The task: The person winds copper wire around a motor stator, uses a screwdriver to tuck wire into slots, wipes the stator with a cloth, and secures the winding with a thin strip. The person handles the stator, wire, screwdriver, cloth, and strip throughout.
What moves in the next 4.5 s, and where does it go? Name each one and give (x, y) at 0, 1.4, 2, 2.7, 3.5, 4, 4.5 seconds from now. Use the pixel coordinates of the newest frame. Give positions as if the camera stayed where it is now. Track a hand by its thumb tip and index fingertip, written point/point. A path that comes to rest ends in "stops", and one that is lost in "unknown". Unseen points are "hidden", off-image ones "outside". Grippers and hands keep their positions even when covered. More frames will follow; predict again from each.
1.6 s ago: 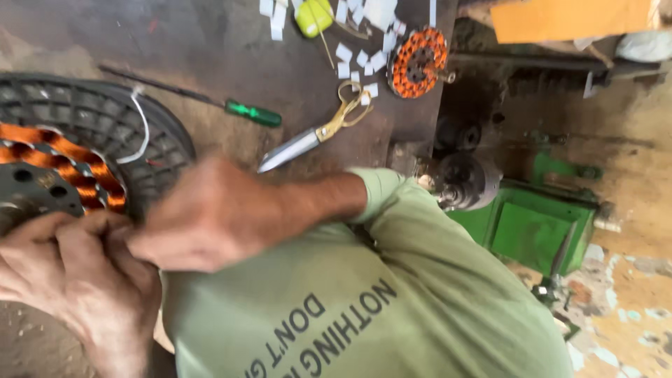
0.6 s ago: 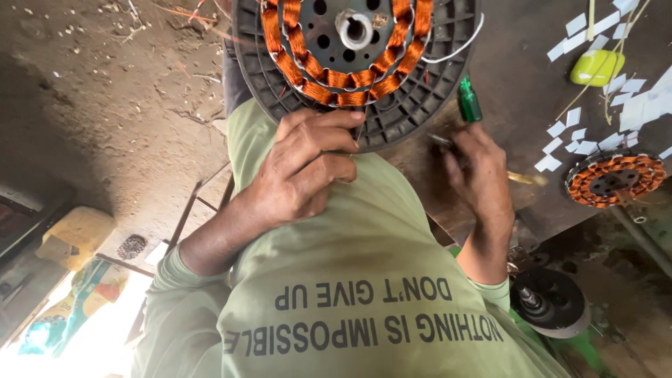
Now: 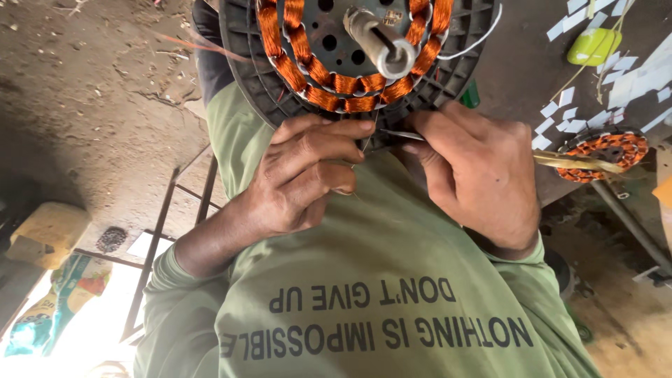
gold-handled scissors: (514, 153) (480, 144) (479, 165) (478, 141) (478, 141) (478, 141) (477, 148)
thin cream sleeving strip: (631, 86) (631, 86) (631, 86) (634, 77) (638, 64) (536, 72) (491, 25)
left hand: (332, 163)/(344, 181) outside outside (261, 89)/(261, 64) (245, 109)/(247, 89) (396, 111)/(405, 88) (415, 60)/(415, 55)
right hand: (412, 142)/(419, 129) (437, 123)/(437, 115) (425, 138)/(437, 119) (484, 70)/(493, 57) (574, 76)/(639, 66) (530, 72)/(568, 50) (424, 131)/(440, 106)

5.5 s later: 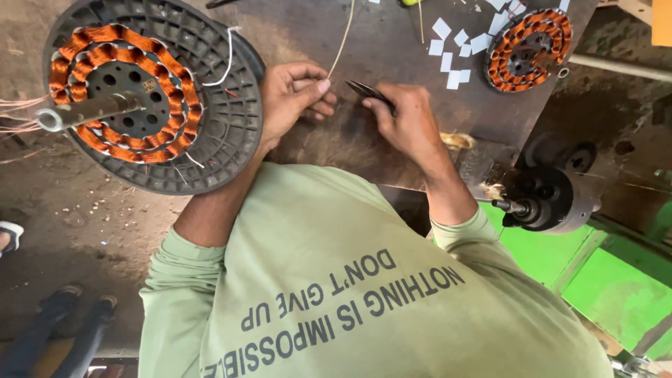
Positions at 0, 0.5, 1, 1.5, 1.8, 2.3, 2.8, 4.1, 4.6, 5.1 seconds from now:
gold-handled scissors: (415, 121) (393, 117) (394, 138) (316, 151) stops
copper-wound stator with loose leads: (126, 94) (126, 94) (126, 94) (126, 94) (126, 94) (75, 115) (86, 121) (110, 123) (103, 120) (92, 122)
thin cream sleeving strip: (342, 40) (339, 46) (329, 40) (286, 26) stops
short cream sleeve piece: hidden hidden hidden (289, 186) (213, 170) (177, 137) (173, 90) (169, 111) (168, 110) (128, 123)
left hand: (326, 83)/(329, 78) (324, 90)/(331, 75) (337, 112)/(334, 98) (278, 201)/(262, 177) (188, 179)/(146, 178) (149, 161)/(98, 142) (119, 151)/(80, 142) (131, 157)/(87, 143) (125, 151)/(80, 143) (116, 145)/(52, 143)
right hand: (367, 101)/(372, 96) (344, 100)/(345, 92) (351, 108)/(358, 104) (310, 183)/(303, 173) (233, 158)/(243, 149) (170, 141)/(187, 113) (170, 96)/(192, 73) (164, 117)/(185, 92) (160, 108)/(177, 89) (153, 104)/(154, 93)

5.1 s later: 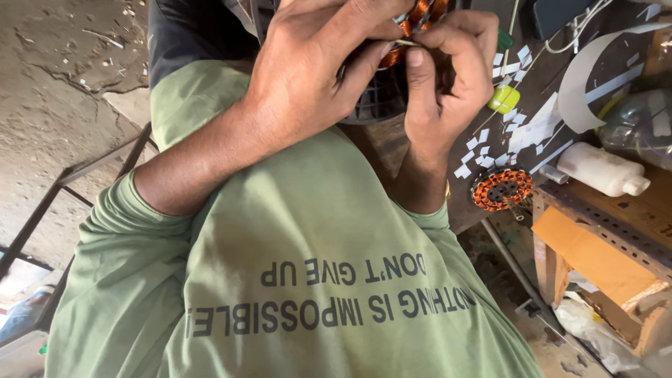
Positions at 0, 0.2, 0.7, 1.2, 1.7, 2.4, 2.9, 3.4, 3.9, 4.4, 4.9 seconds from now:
copper-wound stator with loose leads: (394, 13) (390, 18) (383, 18) (382, 15) (386, 19) outside outside outside outside outside outside
left hand: (379, 46)/(398, 7) (377, 51)/(396, 19) (384, 37)/(395, 27) (379, 38)/(392, 26) (376, 33)/(387, 31) (428, 40)/(459, 12) (357, 77)/(403, 39) (345, 93)/(372, 69) (323, 87)/outside (340, 106)/outside (313, 85)/(318, 66)
right hand: (412, 45)/(421, 39) (410, 39)/(421, 39) (397, 44)/(411, 40) (387, 38)/(409, 37) (388, 36)/(408, 41) (440, 28)/outside (450, 21)/outside (432, 7)/outside outside (357, 99)/(351, 50) (368, 127)/(358, 114)

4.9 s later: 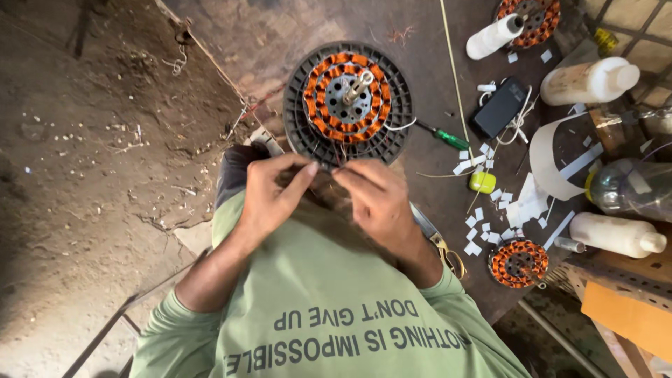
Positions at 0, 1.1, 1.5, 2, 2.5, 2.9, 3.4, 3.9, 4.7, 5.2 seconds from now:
gold-handled scissors: (436, 239) (419, 222) (414, 205) (363, 190) (348, 177) (424, 175) (443, 165) (465, 150) (481, 165) (481, 165)
thin cream sleeving strip: (449, 175) (449, 175) (449, 175) (449, 175) (449, 175) (449, 175) (449, 175) (449, 175) (449, 175) (500, 187)
thin cream sleeving strip: (478, 192) (478, 192) (478, 192) (478, 192) (478, 192) (478, 192) (478, 192) (478, 192) (489, 191) (496, 190)
bunch of copper wire offcuts: hidden hidden hidden hidden (313, 194) (258, 83) (373, 39) hidden hidden hidden
left hand: (314, 168)/(316, 159) (319, 193)/(325, 205) (320, 193)/(326, 206) (320, 195)/(324, 204) (312, 197)/(315, 209) (254, 80)/(259, 96) (372, 38)/(369, 41) outside (339, 162)/(337, 143) (350, 131)/(345, 107)
right hand: (351, 183)/(340, 173) (418, 225)/(423, 205) (408, 213)/(409, 192) (350, 205)/(338, 188) (328, 202)/(330, 191) (376, 190)/(384, 184) (391, 202)/(397, 190) (396, 199)/(399, 182) (467, 151)/(482, 149) (517, 171)/(522, 172)

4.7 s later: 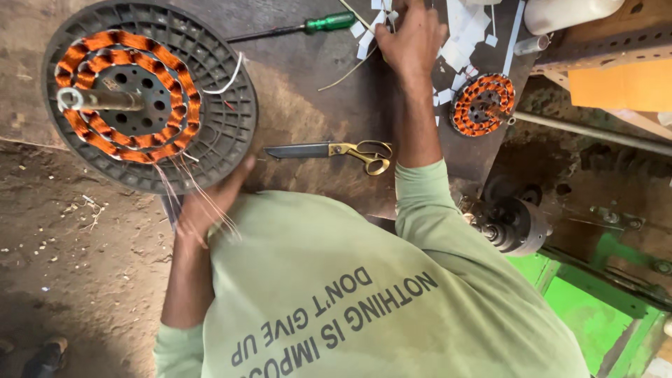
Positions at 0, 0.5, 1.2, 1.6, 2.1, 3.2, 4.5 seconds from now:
gold-handled scissors: (336, 149) (336, 149) (336, 149) (336, 149) (336, 149) (351, 151) (314, 147)
thin cream sleeving strip: (352, 70) (435, 63) (287, 99) (287, 90) (275, 96) (282, 99) (279, 95)
thin cream sleeving strip: (427, 57) (437, 60) (289, 93) (289, 86) (280, 97) stops
left hand: (248, 164)/(233, 141) (228, 127)/(203, 104) (291, 132)/(297, 127) (300, 137)/(302, 125) (276, 121)/(286, 123) (276, 128)/(274, 122) (257, 146)/(256, 142)
right hand: (383, 25)/(399, 10) (445, 27)/(452, 24) (281, 70)/(287, 69) (284, 41)/(292, 39) (281, 70)/(284, 59) (389, 177)/(377, 163) (353, 179)/(342, 162)

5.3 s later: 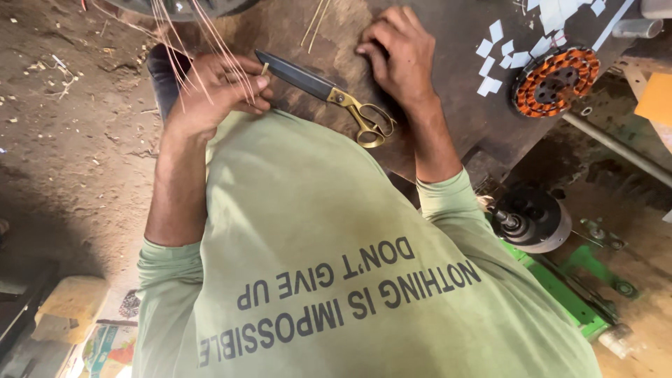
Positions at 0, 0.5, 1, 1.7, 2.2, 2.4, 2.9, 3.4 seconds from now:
gold-handled scissors: (336, 97) (336, 97) (336, 97) (336, 97) (336, 97) (340, 94) (394, 112) (374, 81)
thin cream sleeving strip: (313, 23) (313, 23) (316, 8) (310, 16) outside (307, 3) (332, 8) (375, 18)
thin cream sleeving strip: (319, 25) (319, 25) (322, 11) (314, 18) outside (310, 4) (334, 9) (377, 19)
short cream sleeve piece: (265, 69) (269, 52) (274, 34) (299, 29) (298, 28) (297, 27) (308, 31) (325, 54)
left hand: (263, 81)/(263, 71) (263, 86)/(265, 79) (274, 49)/(273, 43) (300, 39)/(300, 38) (299, 40)/(297, 35) (301, 38)/(298, 33) (307, 42)/(302, 27) (322, 64)/(331, 46)

